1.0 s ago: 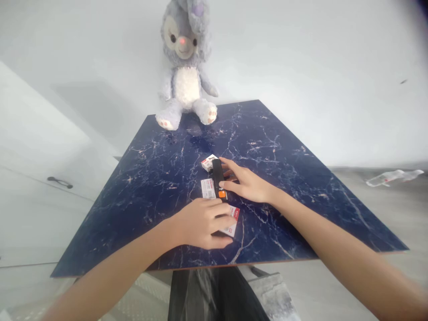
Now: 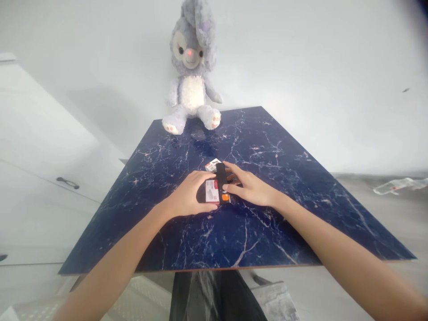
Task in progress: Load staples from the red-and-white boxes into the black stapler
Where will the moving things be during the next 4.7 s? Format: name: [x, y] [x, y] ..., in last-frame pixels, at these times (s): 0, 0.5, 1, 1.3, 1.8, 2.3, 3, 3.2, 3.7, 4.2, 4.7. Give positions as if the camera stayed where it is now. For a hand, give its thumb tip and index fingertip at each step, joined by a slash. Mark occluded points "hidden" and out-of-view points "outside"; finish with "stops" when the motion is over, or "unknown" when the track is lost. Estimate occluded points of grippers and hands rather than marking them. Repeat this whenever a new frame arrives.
black stapler with orange tab: [223, 182] [223, 181] [222, 181] [222, 182] [222, 182] [222, 182] [252, 165] [270, 144] [285, 140] [284, 142] [288, 147]
red-and-white staple box: [212, 191] [212, 189] [212, 192] [212, 192] [212, 192] [212, 192] [242, 173] [268, 160] [279, 154] [277, 151] [279, 155]
red-and-white staple box: [213, 205] [213, 205] [213, 205] [213, 205] [213, 205] [213, 205] [245, 184] [272, 169] [283, 162] stops
small white box with black print: [213, 166] [213, 166] [213, 166] [213, 166] [209, 169] [210, 174] [237, 159] [259, 149] [270, 144] stops
left hand: [215, 207]/[218, 177] [216, 203]/[219, 173] [207, 208]/[213, 168] [203, 184]/[208, 162] [202, 174]/[208, 167] [203, 182]/[205, 164] [234, 175]/[238, 158] [260, 164]/[261, 152] [250, 156]/[250, 146] [225, 162]/[228, 156] [218, 156]/[218, 157]
right hand: [226, 187]/[220, 161] [226, 187]/[220, 161] [226, 187]/[220, 161] [229, 174]/[223, 161] [229, 174]/[222, 164] [229, 173]/[222, 166] [249, 157]/[255, 162] [270, 145]/[274, 148] [289, 136]/[293, 136] [273, 150]/[288, 133] [230, 158]/[230, 157]

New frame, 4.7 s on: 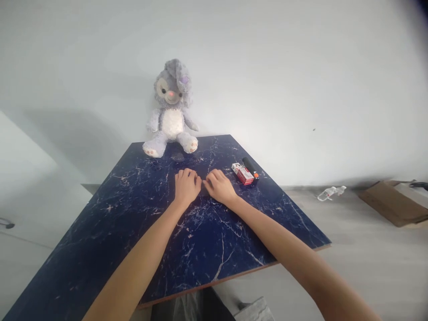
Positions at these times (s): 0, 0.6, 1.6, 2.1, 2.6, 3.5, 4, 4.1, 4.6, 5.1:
black stapler with orange tab: [251, 168] [251, 168] [251, 168] [251, 168] [251, 168] [249, 167] [216, 177] [198, 179] [150, 187] [154, 189]
red-and-white staple box: [245, 176] [245, 176] [245, 176] [245, 176] [245, 176] [245, 176] [209, 183] [189, 187] [131, 195] [129, 192]
red-and-white staple box: [246, 182] [246, 182] [246, 182] [246, 182] [246, 182] [246, 182] [210, 191] [191, 196] [131, 203] hidden
small white box with black print: [237, 168] [237, 168] [237, 168] [237, 168] [237, 168] [237, 168] [207, 173] [188, 175] [146, 182] [148, 182]
left hand: [197, 177]/[197, 178] [178, 165]/[180, 167] unknown
right hand: [207, 179]/[207, 179] [205, 166]/[202, 167] [202, 168]/[204, 169] [203, 168]/[203, 172] unknown

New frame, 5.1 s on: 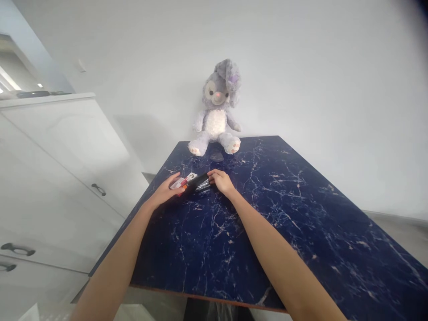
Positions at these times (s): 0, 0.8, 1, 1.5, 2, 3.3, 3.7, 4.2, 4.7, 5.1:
red-and-white staple box: [178, 184] [179, 184] [180, 183] [179, 184] [166, 175] [183, 174] [191, 181] stops
left hand: [184, 189]/[180, 173] [184, 187]/[181, 173] [184, 187]/[180, 172] [180, 188]/[179, 179] [171, 179]/[167, 169] [180, 176]/[179, 171] [188, 181]/[188, 177] [188, 180]/[188, 173] [185, 182]/[189, 173] [189, 183]/[190, 175]
right hand: [213, 175]/[207, 176] [215, 164]/[204, 168] [218, 162]/[205, 167] [221, 163]/[211, 177] [213, 170]/[208, 181] [205, 167]/[201, 163] [205, 171]/[204, 169] [203, 174]/[202, 170] [205, 174]/[201, 172] [200, 175]/[197, 173]

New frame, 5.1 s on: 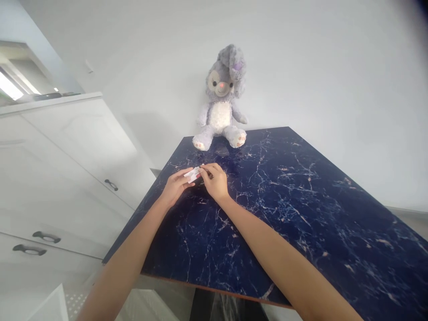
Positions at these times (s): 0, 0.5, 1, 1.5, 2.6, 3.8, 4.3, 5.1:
red-and-white staple box: [193, 175] [186, 176] [185, 175] [189, 176] [181, 187] [189, 178] [188, 174] [190, 174]
left hand: [192, 178]/[193, 170] [183, 176]/[187, 171] [181, 174]/[185, 172] [185, 174]/[188, 173] [180, 180]/[183, 183] [186, 174]/[187, 174] [188, 174]/[187, 171] [192, 179]/[191, 172]
right hand: [203, 170]/[200, 168] [203, 170]/[198, 171] [199, 171]/[204, 168] [200, 172]/[203, 173] [190, 192]/[189, 180] [196, 176]/[198, 176] [198, 172]/[198, 171] [200, 172]/[198, 173]

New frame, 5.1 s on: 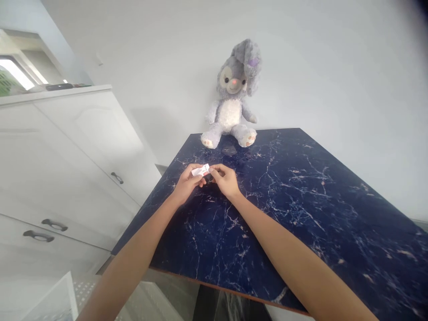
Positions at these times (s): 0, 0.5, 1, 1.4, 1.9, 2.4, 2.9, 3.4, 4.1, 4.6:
red-and-white staple box: [200, 170] [199, 172] [207, 168] [208, 174] [203, 174] [202, 169] [198, 173] stops
left hand: [203, 176]/[202, 168] [203, 176]/[200, 167] [209, 181]/[206, 161] [213, 187]/[207, 166] [210, 181]/[205, 166] [200, 172]/[202, 167] [194, 174]/[200, 168] stops
right hand: [210, 169]/[208, 170] [210, 171]/[207, 171] [214, 166]/[213, 161] [212, 170]/[211, 166] [208, 174]/[208, 164] [212, 169]/[210, 170] [209, 176]/[201, 172] [207, 175]/[203, 174] [204, 177]/[202, 174] [202, 178]/[201, 177]

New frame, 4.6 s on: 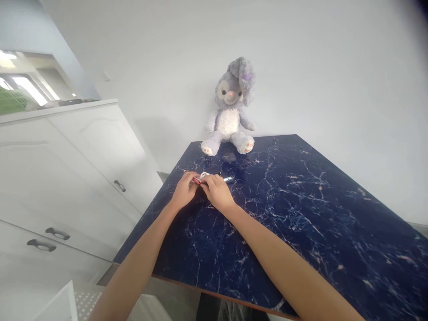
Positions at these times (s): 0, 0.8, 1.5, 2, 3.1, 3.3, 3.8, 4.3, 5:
black stapler with orange tab: [217, 181] [217, 181] [217, 181] [217, 181] [208, 179] [207, 181] [209, 179] [212, 182] [206, 188]
red-and-white staple box: [197, 180] [187, 173] [190, 183] [188, 182] [180, 182] [182, 182] [188, 182] [195, 182] [185, 179]
left hand: [195, 182]/[201, 177] [190, 175]/[190, 175] [194, 186]/[197, 180] [182, 179]/[183, 178] [206, 190]/[205, 178] [195, 180]/[196, 174] [187, 181]/[187, 179] [191, 181]/[191, 174] [200, 191]/[200, 185]
right hand: [203, 184]/[202, 183] [218, 176]/[214, 169] [231, 178]/[230, 172] [234, 179]/[233, 172] [225, 183]/[218, 175] [227, 181]/[222, 173] [226, 183]/[220, 176] [224, 184]/[220, 176] [223, 190]/[225, 189]

